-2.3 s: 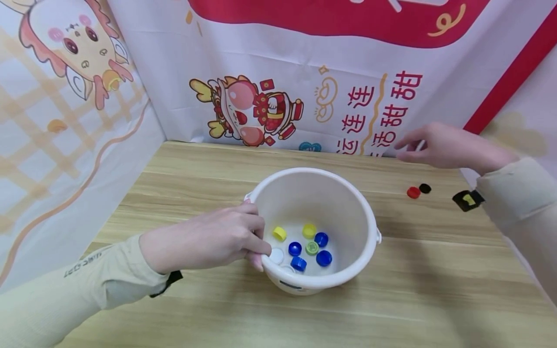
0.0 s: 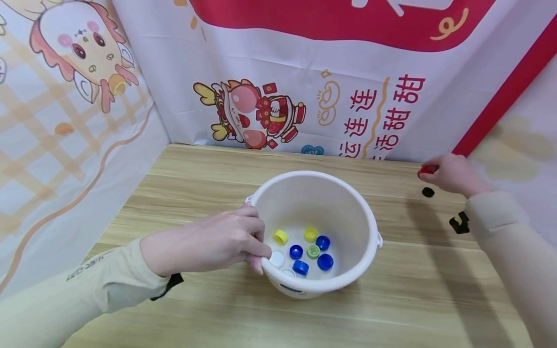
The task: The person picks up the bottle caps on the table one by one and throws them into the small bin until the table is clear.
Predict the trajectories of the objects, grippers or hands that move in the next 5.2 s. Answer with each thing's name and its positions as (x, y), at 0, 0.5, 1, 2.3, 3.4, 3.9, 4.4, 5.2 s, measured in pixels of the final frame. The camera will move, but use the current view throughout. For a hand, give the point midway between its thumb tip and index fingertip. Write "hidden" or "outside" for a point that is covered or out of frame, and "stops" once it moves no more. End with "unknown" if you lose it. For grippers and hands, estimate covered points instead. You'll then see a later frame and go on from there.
red bottle cap: (426, 172) (414, 144) (378, 139) (318, 159) (275, 255) stops
right hand: (415, 176) (401, 150) (370, 150) (307, 168) (360, 155) (417, 173) (422, 189) (419, 190)

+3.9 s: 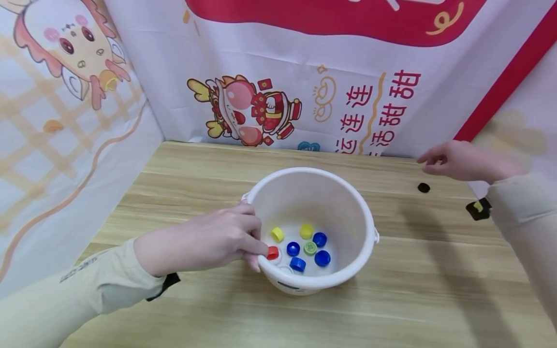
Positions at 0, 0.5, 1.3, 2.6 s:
black bottle cap: (424, 188) (424, 188) (424, 184) (395, 149)
right hand: (413, 169) (418, 185) (415, 187) (382, 153)

